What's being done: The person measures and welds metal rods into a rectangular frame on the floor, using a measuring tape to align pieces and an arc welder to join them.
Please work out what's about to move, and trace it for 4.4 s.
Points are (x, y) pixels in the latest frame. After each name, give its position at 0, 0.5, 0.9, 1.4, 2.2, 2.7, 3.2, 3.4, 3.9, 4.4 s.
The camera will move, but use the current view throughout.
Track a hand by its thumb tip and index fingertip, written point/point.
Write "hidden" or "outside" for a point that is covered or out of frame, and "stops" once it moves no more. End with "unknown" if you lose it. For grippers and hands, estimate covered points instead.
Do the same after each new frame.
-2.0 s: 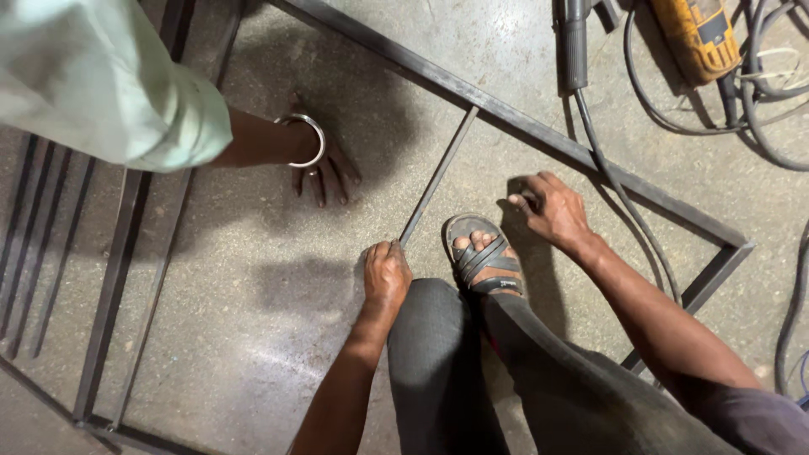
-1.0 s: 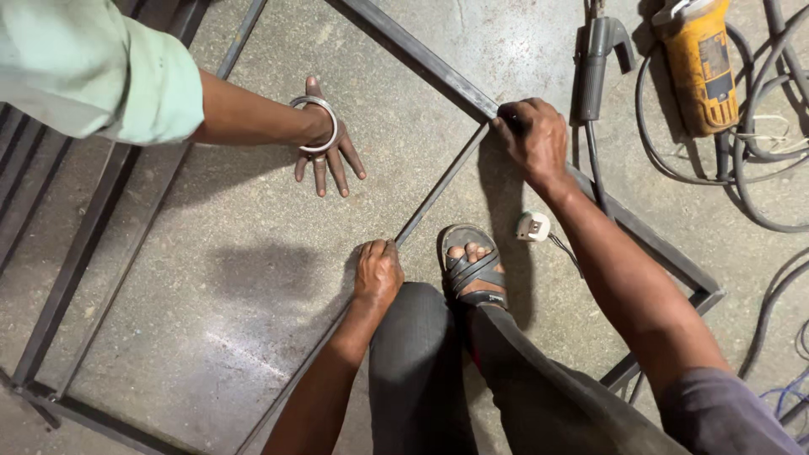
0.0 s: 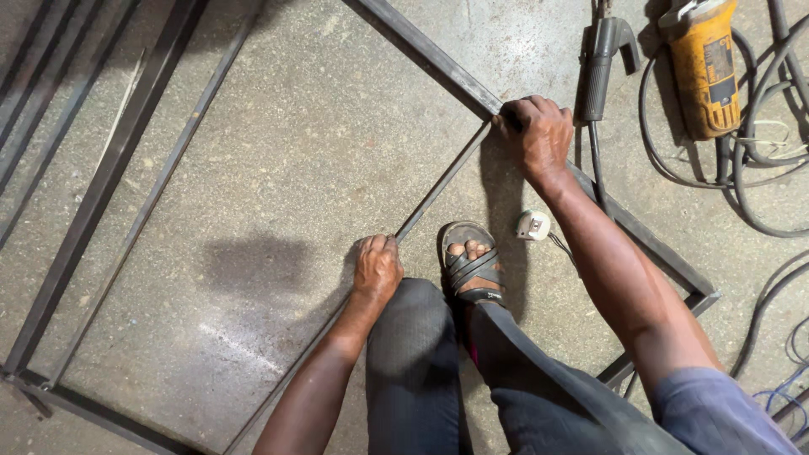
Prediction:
black welding electrode holder: (597, 66) (607, 60) (619, 118) (636, 299) (598, 305) (595, 306) (593, 305) (597, 302) stops
right hand: (496, 121)/(508, 114) (583, 93)/(623, 67) (600, 149)/(636, 130) (580, 314)/(665, 254) (537, 325)/(622, 262) (534, 327)/(619, 263) (534, 324)/(615, 262) (536, 325)/(620, 260) (536, 320)/(621, 254) (538, 321)/(622, 252)

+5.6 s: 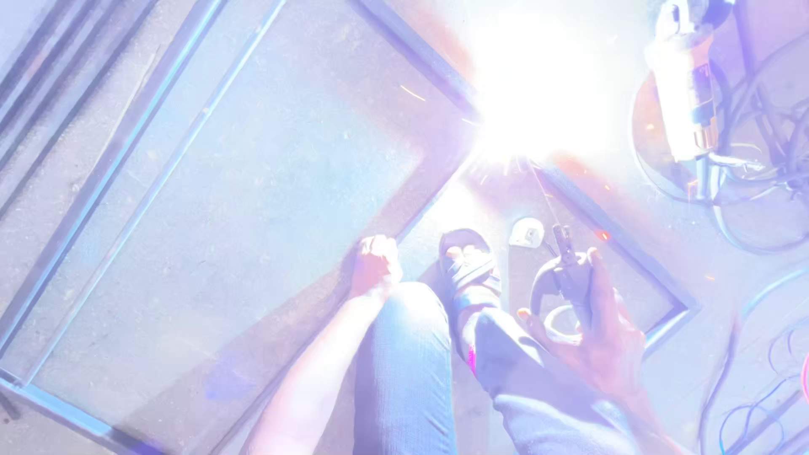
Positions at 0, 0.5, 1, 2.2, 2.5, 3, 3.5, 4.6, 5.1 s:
black welding electrode holder: (574, 286) (568, 285) (566, 287) (567, 283) (562, 282) (561, 282) (555, 284) (556, 280) (571, 279)
right hand: (524, 315)/(597, 250) (526, 318)/(597, 254) (525, 325)/(585, 258) (522, 317)/(583, 253) (522, 320)/(583, 252) (523, 317)/(588, 250) (522, 327)/(569, 257) (519, 316)/(572, 249) (528, 311)/(594, 246)

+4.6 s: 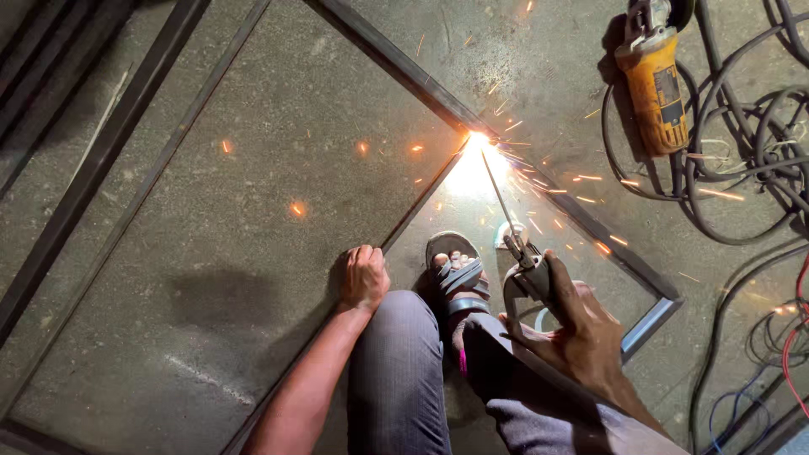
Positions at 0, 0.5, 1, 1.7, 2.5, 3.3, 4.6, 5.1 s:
black welding electrode holder: (540, 282) (554, 280) (565, 186) (540, 106) (543, 117) stops
small silver-white tape measure: (511, 235) (511, 235) (511, 235) (511, 235) (522, 251) (459, 265) (507, 238) (512, 223)
left hand: (379, 261)/(378, 261) (378, 262)/(378, 255) (375, 261)/(376, 249) (375, 260)/(375, 249) (382, 259)/(374, 245) (465, 268)/(457, 259) (379, 138)/(374, 132) (384, 134)/(376, 128)
right hand: (506, 320)/(553, 250) (514, 314)/(573, 246) (565, 203)/(580, 163) (533, 130)/(537, 93) (506, 264)/(513, 233) (469, 289)/(455, 240) (497, 244)/(496, 224) (504, 233)/(499, 214)

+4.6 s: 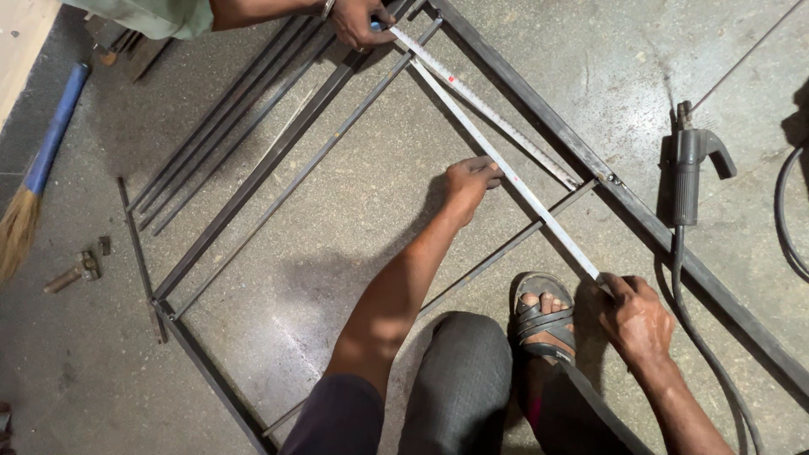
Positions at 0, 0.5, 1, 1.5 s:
small silver-white tape measure: (612, 292) (621, 276) (623, 272) (625, 269)
right hand: (599, 297)/(603, 276) (610, 287)/(609, 266) (607, 273)/(612, 262) (613, 276)/(612, 264)

